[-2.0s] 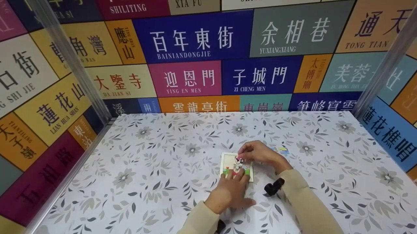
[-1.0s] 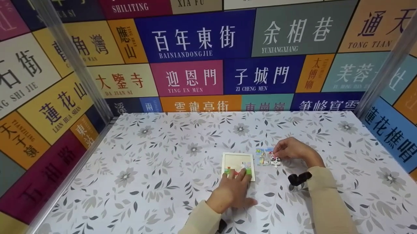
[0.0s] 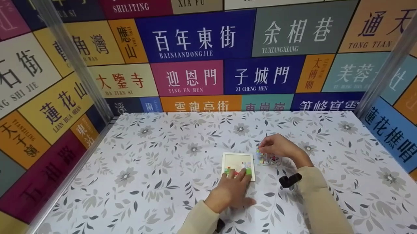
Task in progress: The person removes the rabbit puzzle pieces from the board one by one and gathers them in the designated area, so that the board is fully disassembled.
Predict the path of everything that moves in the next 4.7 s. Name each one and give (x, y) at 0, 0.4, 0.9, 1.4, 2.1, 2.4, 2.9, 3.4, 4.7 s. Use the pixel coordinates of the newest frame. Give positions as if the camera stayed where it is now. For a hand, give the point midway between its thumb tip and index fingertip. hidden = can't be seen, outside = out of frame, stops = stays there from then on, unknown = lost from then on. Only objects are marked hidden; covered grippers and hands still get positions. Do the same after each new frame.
pale blue and green puzzle piece: (246, 166) (246, 166) (247, 167) (247, 166) (246, 167) (246, 166) (266, 154) (288, 161) (288, 161)
right hand: (263, 147) (251, 155) (249, 161) (250, 161) (248, 159) (248, 159) (268, 147) (288, 152) (288, 152)

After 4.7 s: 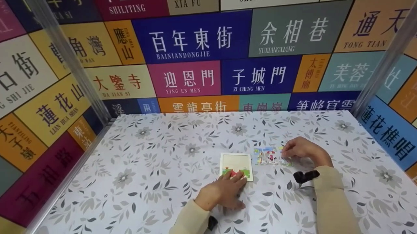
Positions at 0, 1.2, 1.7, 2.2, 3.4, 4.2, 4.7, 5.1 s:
green corner puzzle piece with orange spot: (225, 172) (225, 172) (225, 172) (225, 173) (226, 172) (255, 157) (262, 170) (262, 173)
right hand: (286, 152) (235, 152) (233, 159) (232, 161) (230, 163) (261, 147) (266, 160) (265, 163)

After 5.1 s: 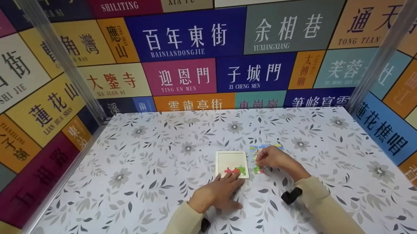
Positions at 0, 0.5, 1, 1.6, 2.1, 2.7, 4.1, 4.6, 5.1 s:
right hand: (260, 160) (259, 160) (250, 157) (234, 156) (233, 159) (232, 161) (235, 165) stops

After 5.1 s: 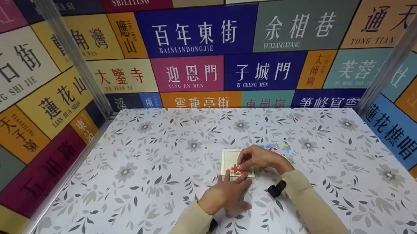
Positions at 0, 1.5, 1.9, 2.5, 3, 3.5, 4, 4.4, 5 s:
red puzzle piece: (238, 170) (278, 170) stops
green corner puzzle piece with red mushroom: (248, 170) (248, 170) (248, 170) (248, 170) (248, 170) (247, 170) (247, 170) (248, 169) (279, 161)
right hand: (243, 164) (284, 162) (285, 162) (267, 154) (252, 160) (251, 166) (251, 166) (251, 163) (282, 155)

